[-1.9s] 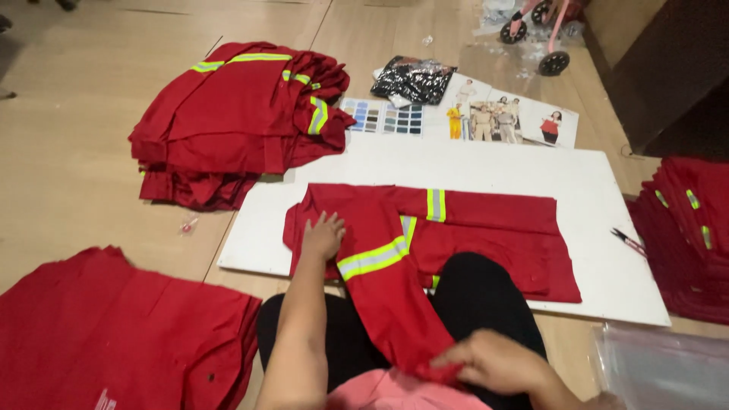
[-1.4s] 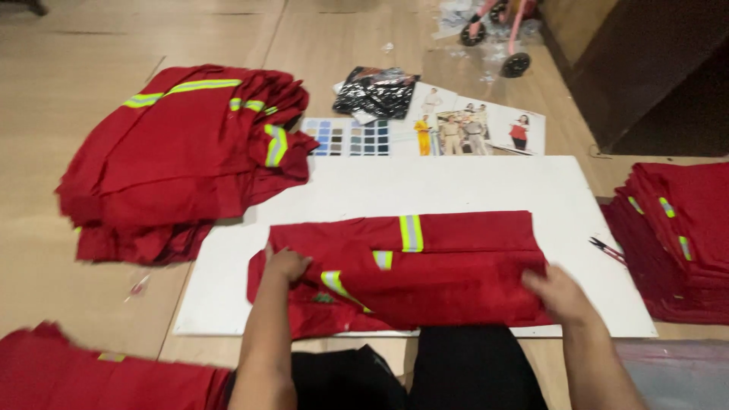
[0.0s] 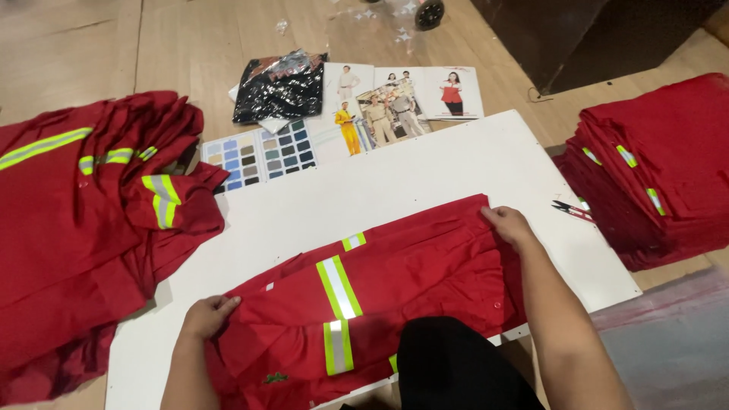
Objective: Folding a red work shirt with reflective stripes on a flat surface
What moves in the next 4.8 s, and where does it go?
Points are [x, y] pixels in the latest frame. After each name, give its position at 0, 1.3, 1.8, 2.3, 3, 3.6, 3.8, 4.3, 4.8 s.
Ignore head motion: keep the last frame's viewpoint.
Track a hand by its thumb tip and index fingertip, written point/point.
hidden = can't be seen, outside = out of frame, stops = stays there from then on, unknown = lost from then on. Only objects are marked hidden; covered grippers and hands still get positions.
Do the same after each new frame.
red work shirt with reflective stripes: [359, 302] [358, 305] [366, 308] [366, 304] [356, 314] [339, 284] [341, 284] [348, 271] [341, 286]
left hand: [239, 299]/[232, 315] [347, 281]/[332, 259] [334, 279]/[312, 257] [253, 291]/[217, 287] [291, 304]/[259, 286] [339, 296]/[316, 275] [336, 297]/[311, 274] outside [209, 391]/[202, 388]
right hand: [482, 209]/[487, 225] [360, 268]/[365, 239] [427, 221]/[451, 201] [422, 220]/[447, 201] [460, 244]/[483, 223] [494, 220]/[502, 213] [516, 230]/[520, 225] [485, 248]/[493, 236] [498, 252]/[507, 241]

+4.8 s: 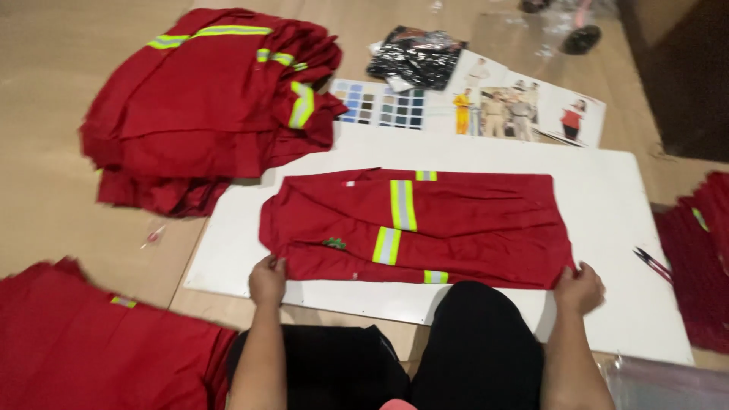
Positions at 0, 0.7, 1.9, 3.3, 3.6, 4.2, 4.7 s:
red work shirt with reflective stripes: [416, 230] [411, 232] [410, 230] [423, 246] [415, 248] [408, 252] [413, 247]
left hand: [282, 260]/[275, 257] [290, 252]/[286, 258] [283, 258]/[277, 267] [391, 239]/[380, 210] [410, 247]/[406, 222] [395, 243]/[395, 224] [475, 267]/[471, 234]
right hand: [569, 266]/[582, 261] [565, 245]/[573, 245] [575, 236]/[577, 254] [519, 234]/[532, 218] [500, 242]/[514, 224] [555, 239]/[566, 241] [549, 250]/[558, 249]

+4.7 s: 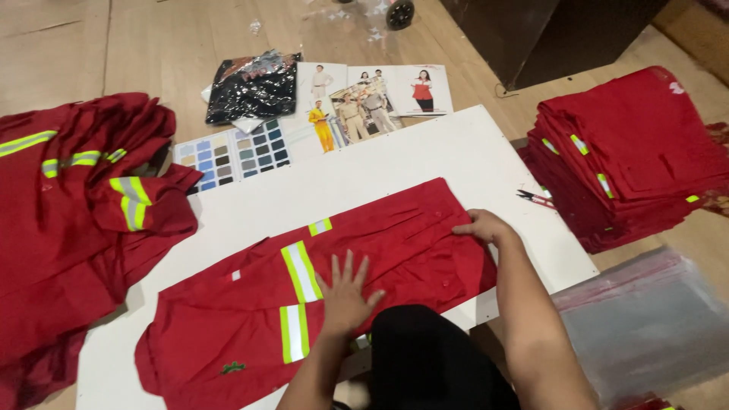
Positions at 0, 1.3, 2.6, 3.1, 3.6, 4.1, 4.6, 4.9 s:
red work shirt with reflective stripes: [319, 298] [304, 274] [308, 277] [309, 274] [307, 268] [308, 272] [307, 282] [304, 285]
left hand: [383, 291]/[366, 259] [201, 386]/[182, 350] [239, 370]/[221, 343] [256, 334]/[227, 315] [290, 291]/[267, 271] [237, 357]/[215, 336] [344, 285]/[325, 257] [407, 234]/[398, 221]
right hand: [444, 235]/[454, 226] [424, 241]/[441, 236] [418, 240]/[426, 214] [410, 250]/[417, 221] [404, 247]/[410, 220] [405, 251]/[413, 222] [406, 253]/[412, 225] [458, 235]/[470, 225]

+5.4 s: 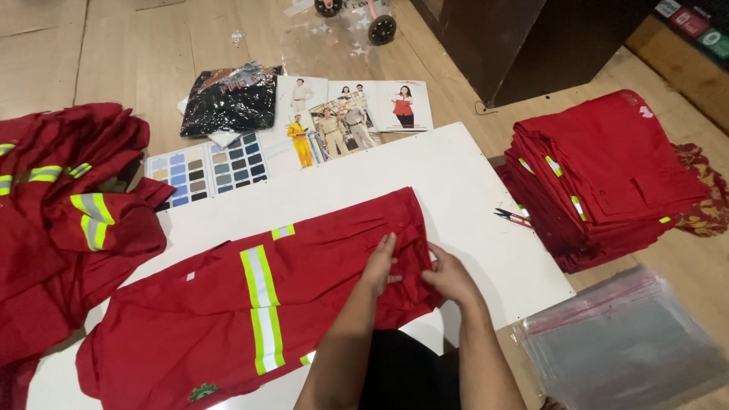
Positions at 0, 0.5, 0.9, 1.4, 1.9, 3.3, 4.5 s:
red work shirt with reflective stripes: [271, 305] [265, 307] [255, 311] [248, 310] [247, 310] [239, 307] [307, 278]
left hand: [395, 230]/[387, 237] [407, 279]/[405, 283] [388, 253]/[373, 238] [364, 257]/[349, 255] [360, 264]/[344, 254] [361, 250]/[356, 255] [390, 223]/[377, 210]
right hand: [424, 279]/[424, 247] [415, 281]/[416, 246] [380, 304]/[377, 281] [349, 242]/[360, 217] [338, 227]/[351, 207] [377, 299]/[389, 298] [261, 255]/[273, 227]

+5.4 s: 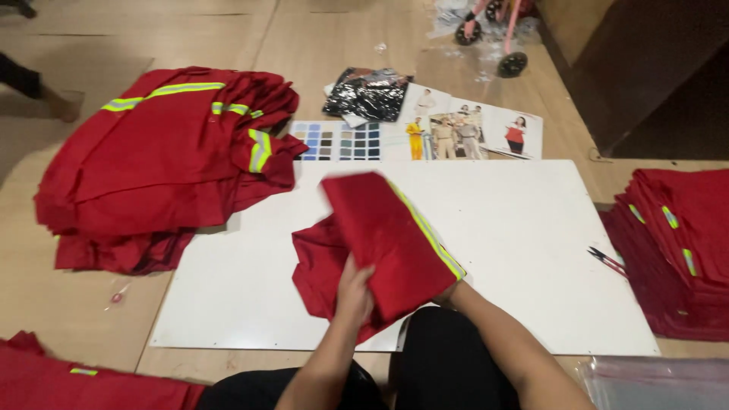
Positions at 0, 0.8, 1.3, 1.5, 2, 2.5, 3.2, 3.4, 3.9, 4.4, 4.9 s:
red work shirt with reflective stripes: [382, 248] [372, 253] [360, 256] [357, 257] [355, 258] [361, 269] [370, 277] [369, 278] [367, 282] [396, 276] [400, 280]
left hand: [374, 264]/[359, 241] [338, 273]/[330, 269] [326, 282]/[316, 274] [324, 280]/[318, 269] [308, 269]/[307, 276] [348, 313]/[333, 315] [312, 307]/[304, 309] [314, 308]/[308, 308] [312, 294]/[304, 297] [348, 329]/[337, 328] [353, 304]/[344, 314]
right hand: [404, 301]/[401, 284] [453, 283]/[476, 264] [440, 281]/[435, 244] [441, 271]/[426, 246] [435, 287]/[427, 259] [437, 269]/[445, 252] [351, 346]/[360, 309] [352, 350]/[358, 312] [390, 342]/[405, 319] [458, 312]/[463, 299] [464, 305]/[469, 304]

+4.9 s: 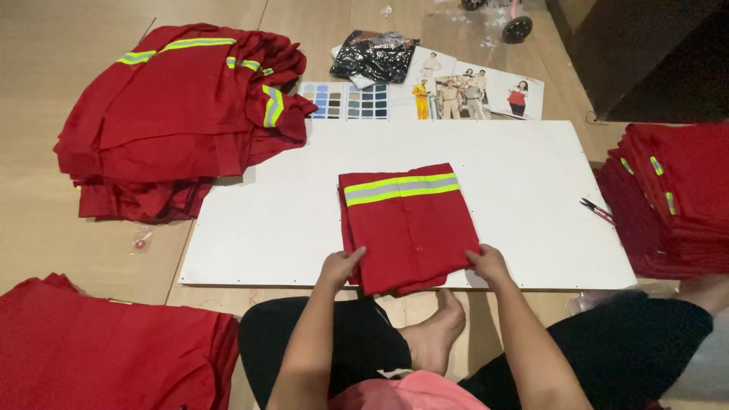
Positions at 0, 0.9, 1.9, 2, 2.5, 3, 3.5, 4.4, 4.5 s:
red work shirt with reflective stripes: [408, 228] [407, 230] [402, 231] [403, 232] [405, 240] [402, 241] [401, 240] [393, 243] [397, 248]
left hand: [366, 247]/[355, 258] [360, 257]/[353, 270] [341, 247]/[337, 254] [342, 246]/[341, 259] [346, 260]/[346, 270] [349, 193]/[345, 208] [362, 193]/[359, 181] [342, 211]/[321, 200] [354, 223]/[327, 218]
right hand: [466, 251]/[471, 252] [463, 227]/[465, 238] [458, 238]/[464, 237] [462, 238]/[466, 234] [466, 251]/[468, 241] [431, 198]/[443, 181] [407, 206]/[420, 186] [441, 202]/[466, 191] [439, 207]/[461, 201]

